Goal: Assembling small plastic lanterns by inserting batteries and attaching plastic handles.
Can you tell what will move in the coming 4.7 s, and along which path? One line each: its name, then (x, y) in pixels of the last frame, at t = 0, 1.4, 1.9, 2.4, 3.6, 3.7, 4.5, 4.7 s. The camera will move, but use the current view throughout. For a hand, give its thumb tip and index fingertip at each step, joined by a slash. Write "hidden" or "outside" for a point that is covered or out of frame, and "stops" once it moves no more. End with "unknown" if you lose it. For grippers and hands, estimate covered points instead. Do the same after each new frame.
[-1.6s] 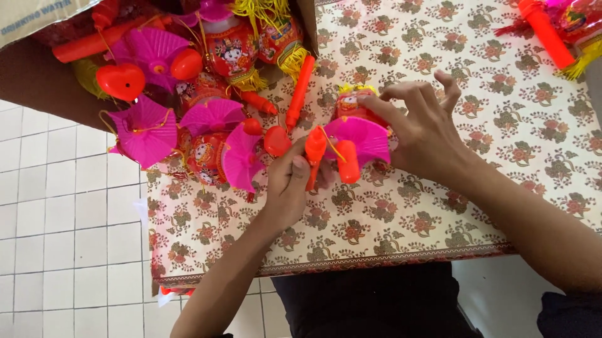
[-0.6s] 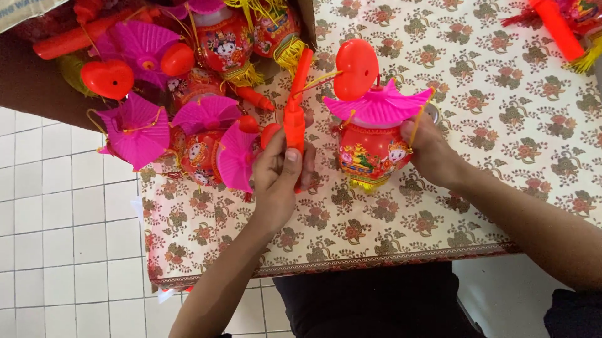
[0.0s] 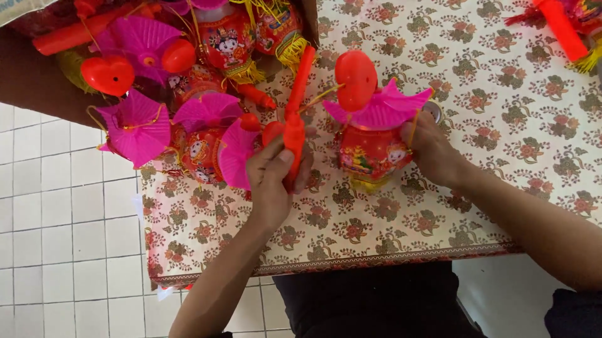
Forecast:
red lantern with pink roof: (375, 134) (402, 68) (407, 65) stops
orange-red plastic handle: (293, 146) (332, 157) (337, 158) (345, 166) (348, 170) (350, 170) (348, 161) (349, 158)
left hand: (288, 148)/(307, 127) (346, 165)/(328, 157) (346, 167)/(335, 148) (350, 178)/(341, 160) (342, 181)/(344, 162) (340, 175)/(343, 164) (349, 171)/(349, 150) (343, 168)/(343, 149)
right hand: (399, 135)/(378, 135) (415, 92)/(401, 50) (377, 128)/(376, 116) (348, 173)/(359, 154) (351, 178)/(359, 156) (354, 177)/(361, 155) (355, 167)/(362, 143) (353, 165)/(360, 140)

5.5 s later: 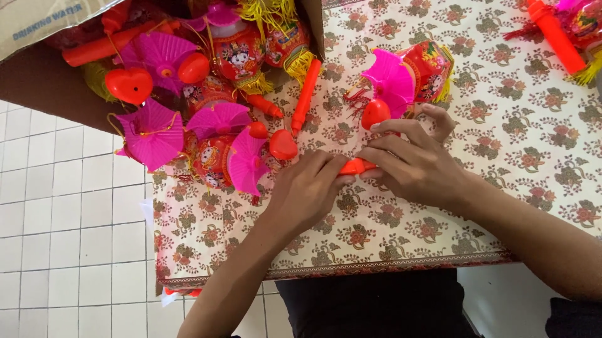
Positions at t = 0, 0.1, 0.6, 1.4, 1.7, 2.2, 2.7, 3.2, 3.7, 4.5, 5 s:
orange-red plastic handle: (352, 167) (352, 167) (353, 171) (353, 169) (354, 172) (355, 171) (346, 179) (351, 171) (339, 166) (345, 172) (339, 160)
blue and white battery: hidden hidden hidden hidden hidden hidden hidden hidden (342, 162) (358, 182) (427, 121)
left hand: (351, 177)/(346, 161) (350, 178)/(345, 159) (353, 182)/(347, 162) (354, 180)/(349, 158) (348, 179)/(346, 160) (353, 179)/(349, 162) (356, 190)/(350, 165) (347, 175)/(354, 164) (337, 164)/(341, 157) (358, 183)/(353, 175) (341, 159)/(343, 157)
right hand: (355, 174)/(363, 151) (359, 172)/(366, 153) (358, 177)/(362, 158) (357, 177)/(362, 152) (357, 177)/(361, 154) (361, 176)/(363, 157) (360, 183)/(363, 165) (366, 168)/(366, 163) (356, 167)/(356, 166) (361, 185)/(359, 177) (433, 120)/(432, 119)

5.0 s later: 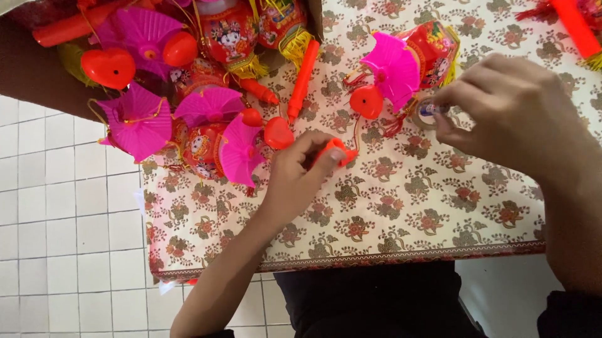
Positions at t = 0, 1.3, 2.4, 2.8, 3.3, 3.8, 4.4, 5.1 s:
orange-red plastic handle: (336, 152) (312, 160) (338, 168) (338, 164) (336, 169) (328, 173) (336, 165) (337, 176)
blue and white battery: hidden hidden (457, 94) (436, 112) (434, 115) (438, 109) stops
left hand: (338, 151)/(340, 148) (335, 162)/(340, 153) (348, 176)/(323, 178) (350, 172)/(330, 154) (339, 168)/(330, 167) (353, 175)/(344, 179) (340, 170)/(349, 159) (348, 182)/(351, 158)
right hand: (437, 109)/(435, 108) (351, 164)/(334, 180) (452, 90)/(461, 86) (439, 125)/(443, 113) (428, 137)/(430, 99) (356, 178)/(354, 165) (367, 160)/(368, 166) (367, 165)/(360, 169)

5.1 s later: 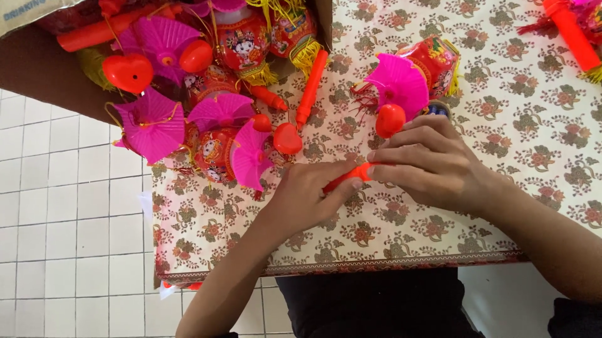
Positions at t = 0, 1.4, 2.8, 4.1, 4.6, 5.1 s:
orange-red plastic handle: (346, 177) (359, 173) (361, 184) (358, 154) (358, 155) (356, 162)
left hand: (357, 183)/(360, 160) (365, 182)/(364, 160) (363, 188)/(371, 173) (340, 160)/(343, 143) (341, 165)/(343, 141) (358, 175)/(349, 147)
right hand: (376, 167)/(369, 171) (375, 179)/(375, 170) (373, 183)/(369, 170) (378, 153)/(384, 136) (384, 150)/(390, 133) (378, 150)/(383, 140)

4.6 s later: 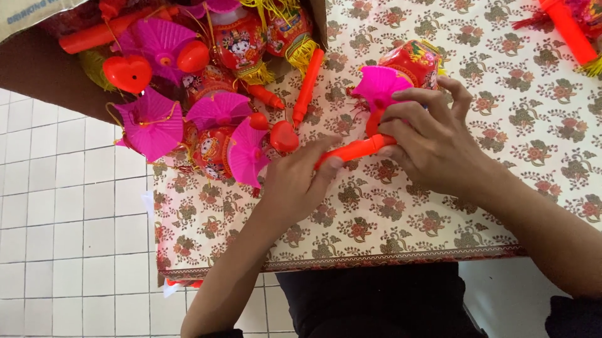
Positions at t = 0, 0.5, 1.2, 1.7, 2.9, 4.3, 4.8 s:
red lantern with pink roof: (398, 77) (398, 77) (398, 77) (397, 87) (349, 128) (356, 138) (360, 109)
orange-red plastic handle: (353, 151) (351, 157) (359, 158) (336, 147) (278, 109) (279, 109) (276, 118)
left hand: (335, 160)/(338, 137) (352, 170)/(345, 144) (341, 154)/(348, 146) (336, 167)/(329, 164) (334, 162)/(299, 96) (316, 165)/(307, 108) (317, 130)/(301, 117)
right hand: (377, 145)/(384, 128) (372, 146)/(377, 136) (379, 152)/(383, 152) (419, 122)/(409, 47) (435, 95)/(401, 101) (407, 128)/(396, 139) (398, 134)/(388, 100)

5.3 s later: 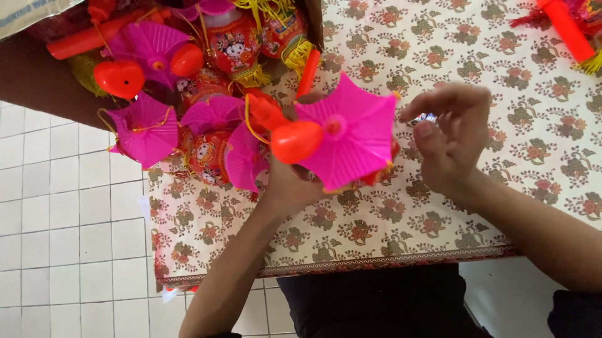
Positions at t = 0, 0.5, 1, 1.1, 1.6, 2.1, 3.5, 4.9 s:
red lantern with pink roof: (350, 137) (328, 131) (357, 160) (360, 161) (353, 156) (383, 157) (391, 134) (401, 173)
orange-red plastic handle: (266, 113) (241, 109) (280, 115) (284, 111) (272, 109) (302, 149) (317, 152) (351, 188)
left hand: (314, 143)/(295, 125) (313, 144)/(290, 111) (327, 185)/(314, 136) (331, 188)/(323, 144) (317, 188)/(322, 138) (349, 177)/(324, 157) (355, 163)/(339, 145) (368, 188)/(360, 187)
right hand: (423, 126)/(426, 95) (401, 133)/(392, 144) (410, 136)/(390, 108) (407, 139)/(393, 126) (394, 135)/(387, 134) (402, 149)/(392, 117) (426, 94)/(422, 106) (411, 135)/(416, 159)

